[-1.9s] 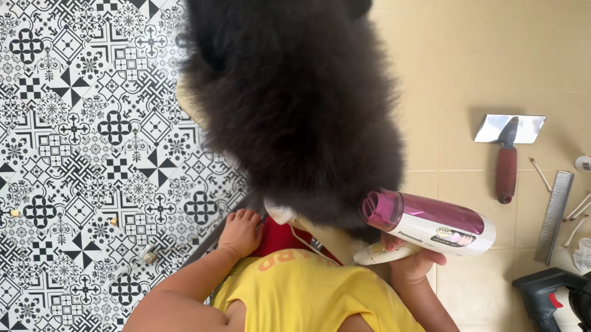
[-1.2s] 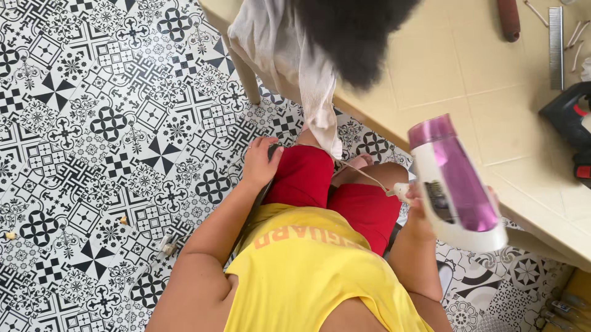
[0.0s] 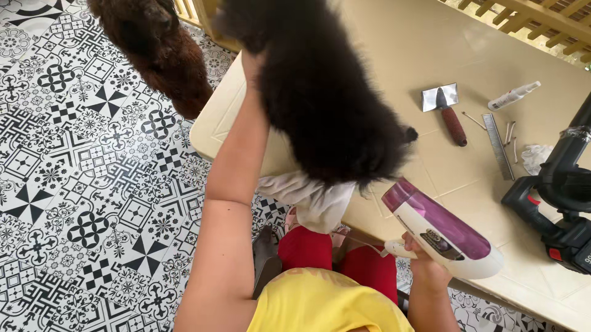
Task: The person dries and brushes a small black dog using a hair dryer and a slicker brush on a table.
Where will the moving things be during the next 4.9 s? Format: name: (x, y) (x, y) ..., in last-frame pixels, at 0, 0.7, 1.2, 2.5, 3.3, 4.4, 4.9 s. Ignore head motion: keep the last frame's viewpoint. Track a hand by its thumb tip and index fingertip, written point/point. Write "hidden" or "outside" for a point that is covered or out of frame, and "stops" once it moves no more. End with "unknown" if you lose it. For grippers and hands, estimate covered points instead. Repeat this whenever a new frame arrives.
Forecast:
white and purple hair dryer: (441, 232) (503, 257) (500, 232) (489, 197) (389, 255) (468, 273) (504, 279)
white towel: (314, 198) (314, 198) (314, 198) (314, 198) (314, 198) (314, 198) (371, 239)
small fluffy black dog: (323, 97) (388, 112) hidden (332, 89) (351, 98) (376, 138) (360, 152)
left hand: (275, 27)/(260, 15) (400, 156)/(389, 118) unknown
right hand: (415, 244)/(419, 234) (482, 275)/(479, 273) (475, 247)/(473, 246) (478, 217)/(473, 207) (416, 240)/(381, 216) (449, 277)/(450, 267) (469, 285)/(472, 277)

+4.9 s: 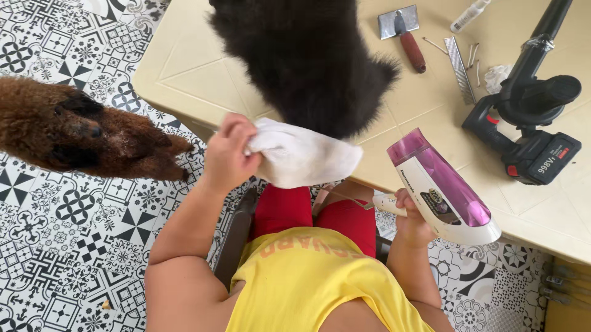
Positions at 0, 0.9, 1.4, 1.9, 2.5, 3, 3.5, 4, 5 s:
white and purple hair dryer: (441, 191) (415, 180) (405, 181) (402, 175) (420, 165) (433, 169) (434, 158) (424, 164) (395, 161)
white towel: (300, 155) (218, 124) (191, 106) (208, 49) (204, 63) (194, 71) (195, 74) (199, 57) (203, 59)
left hand: (252, 144)/(250, 134) (214, 68)/(203, 58) (209, 7)/(209, 7) (204, 22)/(194, 5) (231, 68)/(208, 41) (173, 65)/(151, 47) (283, 69)/(252, 37) (328, 79)/(316, 48) (215, 74)/(186, 47)
right hand: (409, 201)/(413, 195) (386, 194)/(395, 183) (378, 194)/(387, 184) (378, 188)/(386, 182) (395, 184)/(407, 173) (416, 187)/(417, 184) (408, 175)/(415, 171) (404, 181)/(412, 172) (378, 180)/(392, 164)

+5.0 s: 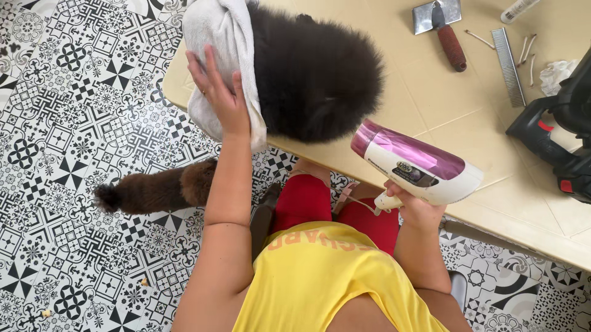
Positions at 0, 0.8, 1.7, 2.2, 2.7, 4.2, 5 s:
white and purple hair dryer: (416, 165) (566, 216) (431, 190) (478, 206) (482, 207) (486, 207) (484, 216)
white towel: (226, 60) (259, 59) (254, 54) (242, 45) (262, 43) (334, 8) (334, 8)
left hand: (237, 75)/(210, 49) (257, 108)/(233, 69) (266, 93)/(243, 61) (266, 64)/(239, 30) (273, 73)/(241, 38) (316, 97)/(303, 73) (352, 87)/(354, 75)
right hand: (396, 184)/(412, 167) (564, 254)/(545, 229) (420, 202)/(436, 178) (451, 234)/(489, 195) (452, 231)/(500, 192) (462, 236)/(475, 201) (461, 243)/(501, 197)

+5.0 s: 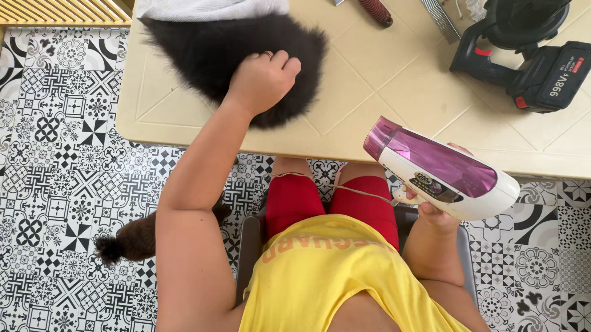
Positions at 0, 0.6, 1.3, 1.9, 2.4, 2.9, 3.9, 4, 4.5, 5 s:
white and purple hair dryer: (440, 172) (441, 153) (449, 146) (418, 145) (425, 151) (436, 127) stops
left hand: (289, 78)/(287, 65) (306, 83)/(305, 65) (307, 114)/(314, 103) (288, 90)/(297, 88) (293, 102)/(296, 87) (295, 101)/(305, 81) (276, 118)/(282, 99) (280, 122)/(289, 99) (300, 110)/(300, 97) (281, 130)/(272, 113)
right hand: (424, 205)/(454, 146) (436, 183)/(443, 149) (440, 177)/(443, 151) (410, 174)/(416, 152) (419, 179)/(425, 150) (453, 152)/(427, 138) stops

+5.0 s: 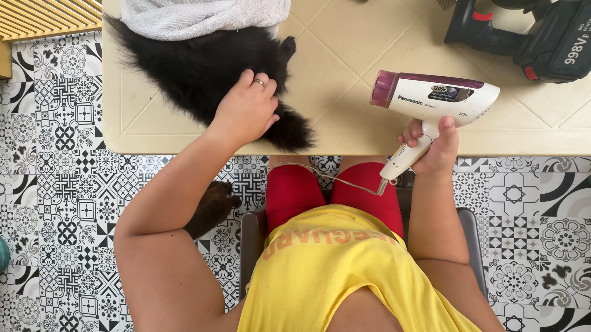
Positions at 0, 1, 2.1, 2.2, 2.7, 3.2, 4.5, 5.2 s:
white and purple hair dryer: (434, 100) (434, 101) (436, 100) (437, 100) (437, 101) (439, 99) (447, 102) (458, 105)
left hand: (274, 121)/(263, 106) (282, 99)/(269, 84) (269, 99)/(270, 83) (259, 83)/(259, 74) (275, 88)/(267, 58) (271, 86)/(271, 73) (282, 80)/(284, 47) (311, 108)/(305, 93)
right hand: (452, 120)/(422, 109) (452, 121)/(424, 108) (457, 121)/(426, 109) (461, 121)/(427, 109) (460, 119)/(427, 110) (462, 121)/(428, 108) (474, 121)/(434, 111) (485, 126)/(445, 113)

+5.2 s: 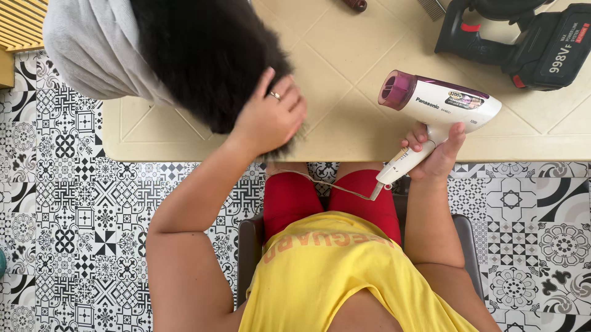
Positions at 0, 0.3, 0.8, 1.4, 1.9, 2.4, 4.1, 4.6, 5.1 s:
white and purple hair dryer: (440, 105) (435, 97) (422, 92) (430, 102) (355, 86) (362, 85) (390, 88) (375, 90) (371, 86)
white towel: (97, 51) (97, 51) (117, 144) (108, 92) (123, 104) (142, 93) (209, 105) (241, 119) (241, 119)
small fluffy black dog: (208, 55) (208, 55) (108, 88) (165, 85) (140, 83) (129, 39) (65, 61) (125, 42) (142, 71)
left hand: (296, 113)/(290, 97) (286, 129)/(283, 115) (9, 97)/(19, 90) (123, 67)/(125, 51) (130, 55)/(133, 37) (136, 34)/(153, 17) (240, 160)/(234, 130) (56, 15)/(68, 14) (26, 77)/(46, 57)
right hand: (466, 126)/(428, 113) (464, 118)/(427, 110) (448, 114)/(423, 103) (449, 126)/(428, 109) (383, 105)/(358, 95) (390, 107)/(362, 94) (413, 120)/(382, 101) (393, 115)/(372, 98) (396, 106)/(370, 95)

